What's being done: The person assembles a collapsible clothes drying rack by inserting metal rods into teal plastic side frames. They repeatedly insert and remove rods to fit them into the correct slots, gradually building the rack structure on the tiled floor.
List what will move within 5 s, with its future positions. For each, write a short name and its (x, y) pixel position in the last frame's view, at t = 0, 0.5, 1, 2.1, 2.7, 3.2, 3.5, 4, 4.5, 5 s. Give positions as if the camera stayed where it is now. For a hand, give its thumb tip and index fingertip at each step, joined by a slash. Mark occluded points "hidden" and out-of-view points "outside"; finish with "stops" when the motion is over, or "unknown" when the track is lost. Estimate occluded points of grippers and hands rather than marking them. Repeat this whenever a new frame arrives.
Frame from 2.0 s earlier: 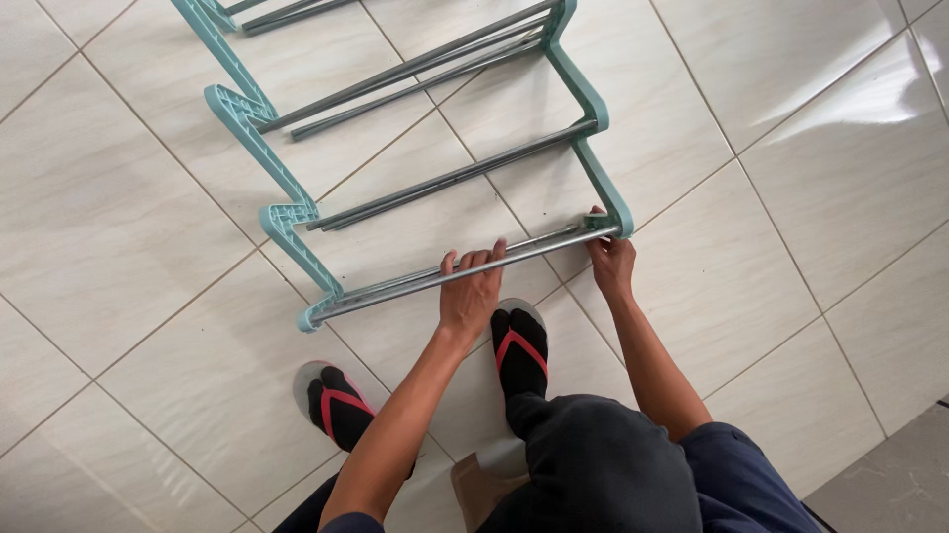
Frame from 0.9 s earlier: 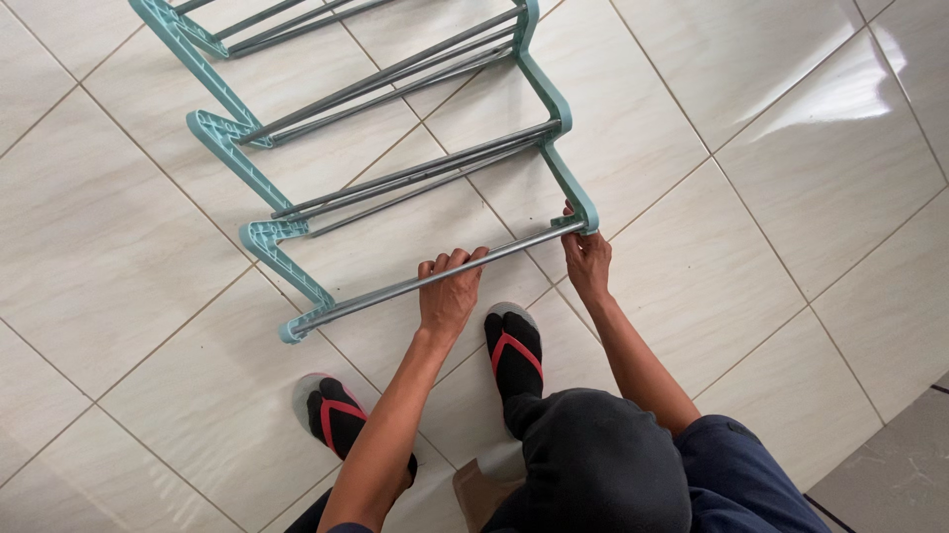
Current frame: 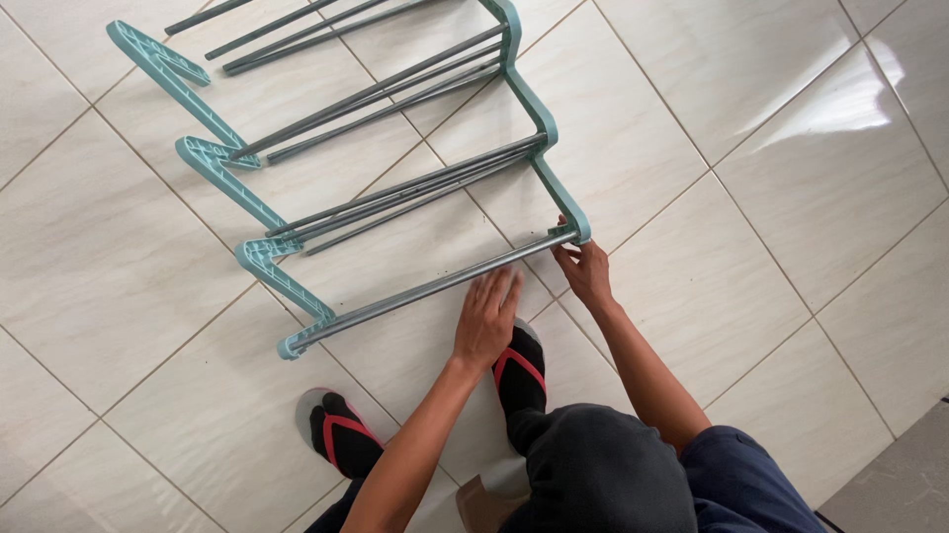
teal plastic rack with metal rods: (378, 175) (375, 172) (371, 174) (373, 180) (376, 179) (377, 180) (378, 181) (368, 181) (364, 174) (358, 176)
left hand: (510, 301)/(518, 273) (488, 274)/(494, 259) (486, 274)/(496, 255) (486, 277)/(498, 261) (490, 273)/(497, 258) (488, 277)/(497, 261) (489, 276)/(499, 259) (484, 278)/(492, 252) (529, 256)/(535, 228) (522, 258)/(540, 244)
right hand: (555, 244)/(562, 215) (559, 247)/(558, 223) (554, 245)/(555, 221) (556, 252)/(551, 232) (554, 253)/(551, 233) (551, 252)/(551, 235) (551, 251)/(551, 236) (547, 253)/(548, 227) (550, 245)/(555, 220) (549, 245)/(546, 220)

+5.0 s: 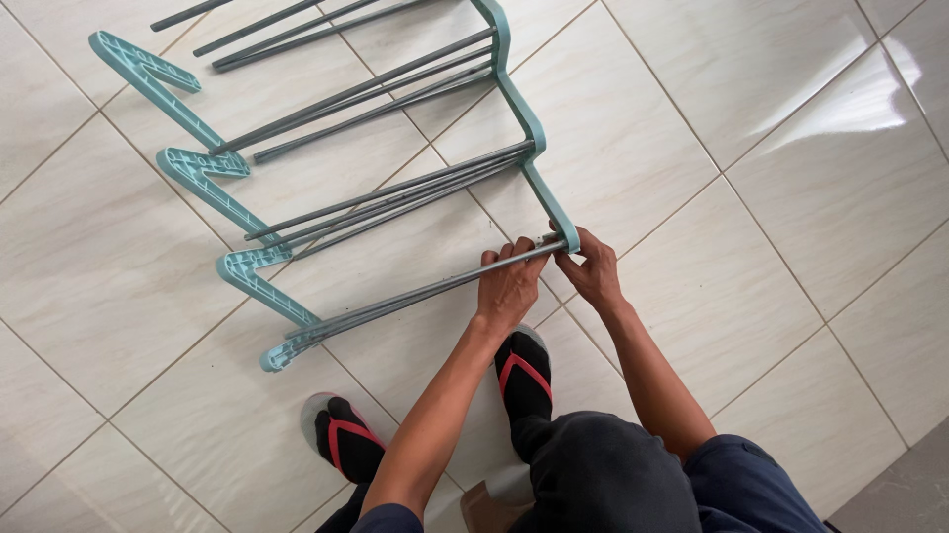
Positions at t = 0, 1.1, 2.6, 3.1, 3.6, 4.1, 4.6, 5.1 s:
left hand: (530, 262)/(549, 247) (528, 263)/(549, 245) (537, 254)/(547, 239) (533, 254)/(541, 243) (533, 304)/(539, 284) (512, 270)/(520, 254) (520, 270)/(518, 256) (517, 262)/(513, 255)

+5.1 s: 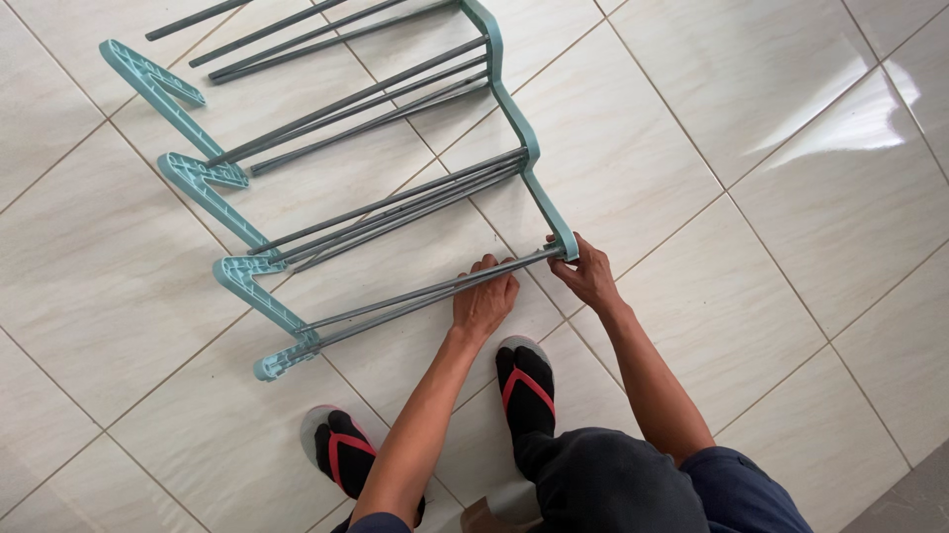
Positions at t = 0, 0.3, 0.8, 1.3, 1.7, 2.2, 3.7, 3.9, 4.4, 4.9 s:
teal plastic rack with metal rods: (365, 188) (363, 182) (367, 195) (309, 342) (319, 391) (331, 394) (336, 393) (318, 419) (321, 413) (317, 438)
left hand: (511, 277)/(507, 271) (516, 267)/(504, 268) (530, 273)/(522, 260) (600, 393)/(569, 356) (614, 400)/(577, 371) (589, 368)/(558, 351) (607, 360)/(580, 331) (638, 456)/(659, 436) (576, 440)/(620, 410) (599, 484)/(649, 453)
right hand: (551, 257)/(549, 239) (547, 253)/(546, 235) (586, 254)/(589, 224) (721, 318)/(711, 315) (747, 312)/(713, 278) (754, 299)/(732, 257) (731, 297)/(720, 245) (728, 299)/(716, 244) (705, 347)/(701, 242) (712, 353)/(698, 248)

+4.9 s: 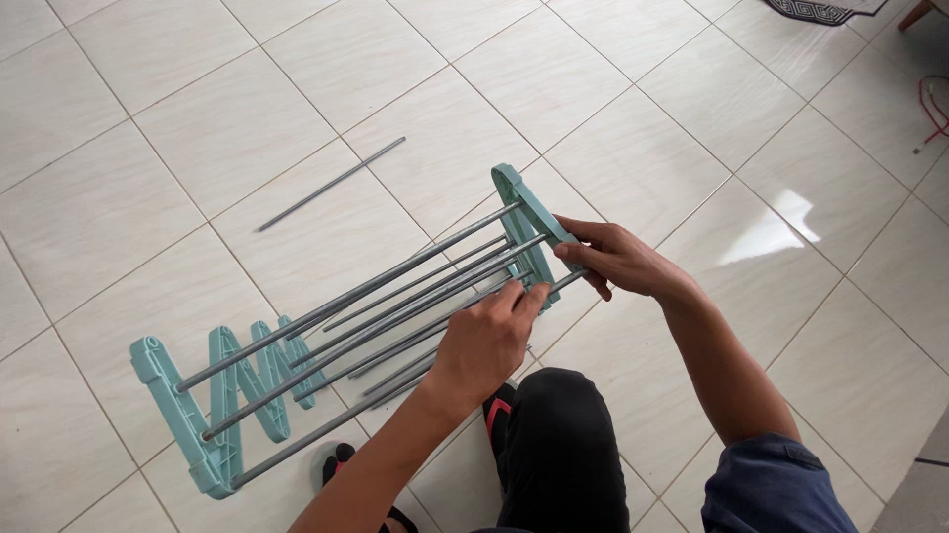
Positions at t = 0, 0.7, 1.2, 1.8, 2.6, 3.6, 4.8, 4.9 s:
teal plastic rack with metal rods: (385, 326) (387, 325) (384, 329) (380, 319) (379, 322) (423, 300) stops
left hand: (524, 310)/(539, 284) (523, 306)/(540, 278) (522, 306)/(536, 275) (523, 301)/(535, 276) (204, 422)/(141, 389) (177, 370)/(181, 334) stops
right hand: (556, 245)/(550, 220) (558, 230)/(552, 212) (567, 217)/(542, 204) (565, 226)/(543, 210) (533, 233)/(538, 208) (220, 385)/(198, 349) (281, 390)/(258, 389) (293, 382)/(249, 390)

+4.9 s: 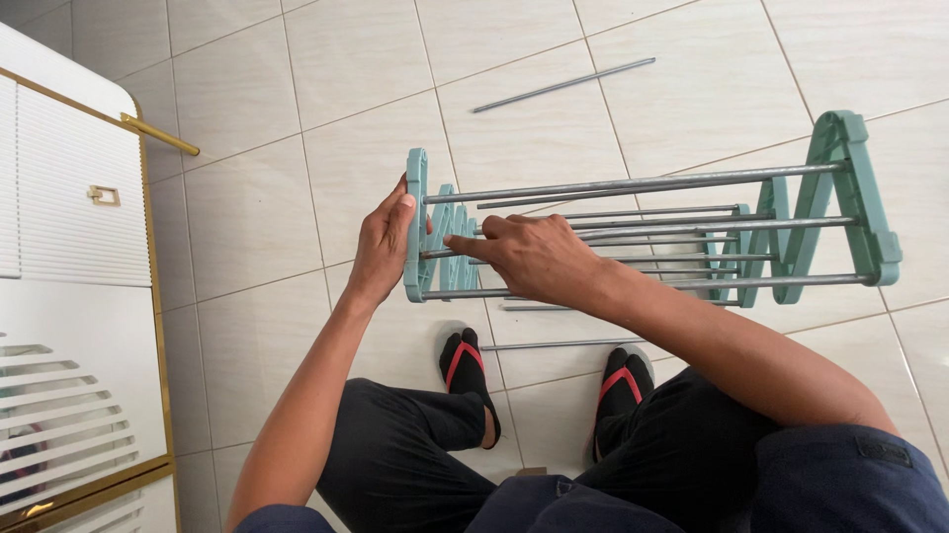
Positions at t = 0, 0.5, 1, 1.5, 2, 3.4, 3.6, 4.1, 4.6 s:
teal plastic rack with metal rods: (633, 237) (627, 234) (637, 241) (641, 241) (639, 238) (643, 241) (644, 241) (646, 239) (652, 241)
left hand: (408, 196)/(413, 171) (403, 202)/(407, 172) (424, 193)/(440, 205) (423, 197)/(440, 214) (419, 194)/(438, 212) (417, 185)/(437, 204) (410, 186)/(430, 209) (423, 186)/(445, 199) (437, 194)/(450, 182)
right hand: (485, 253)/(450, 243) (476, 259)/(468, 247) (461, 287)/(429, 273) (456, 253)/(425, 238) (455, 269)/(423, 257) (480, 301)/(440, 291) (475, 301)/(446, 291) (485, 304)/(447, 297) (504, 284)/(488, 270)

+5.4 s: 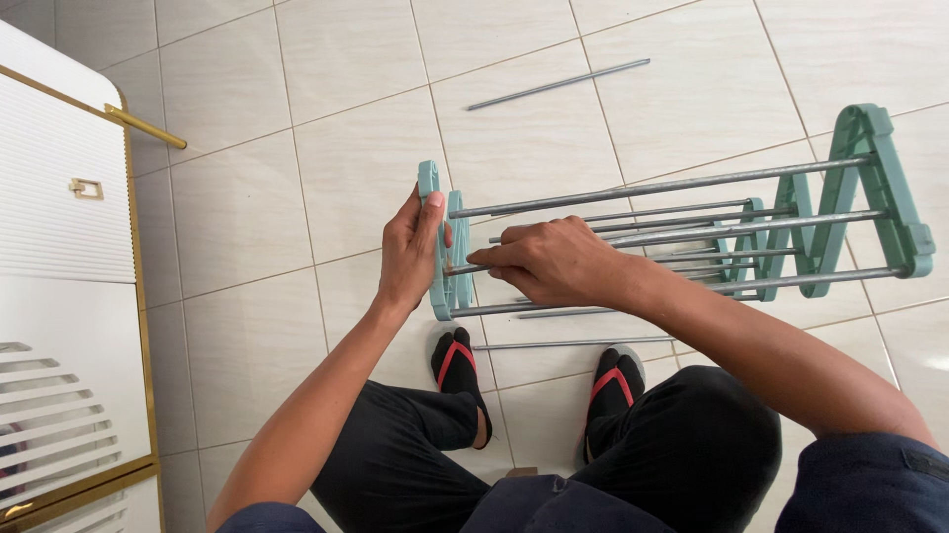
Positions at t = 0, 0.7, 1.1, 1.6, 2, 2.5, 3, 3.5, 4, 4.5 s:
left hand: (438, 194)/(458, 198) (432, 193)/(456, 200) (438, 195)/(462, 207) (428, 192)/(457, 199) (424, 193)/(454, 201) (423, 197)/(453, 219) (419, 194)/(453, 217) (423, 196)/(449, 232) (427, 192)/(453, 217) (422, 199)/(444, 204)
right hand: (495, 269)/(476, 261) (486, 267)/(473, 256) (485, 271)/(475, 258) (501, 215)/(475, 198) (486, 214)/(492, 210) (475, 222)/(487, 220) (474, 221)/(488, 222) (472, 222)/(486, 222) (477, 273)/(463, 250) (476, 261)/(441, 258)

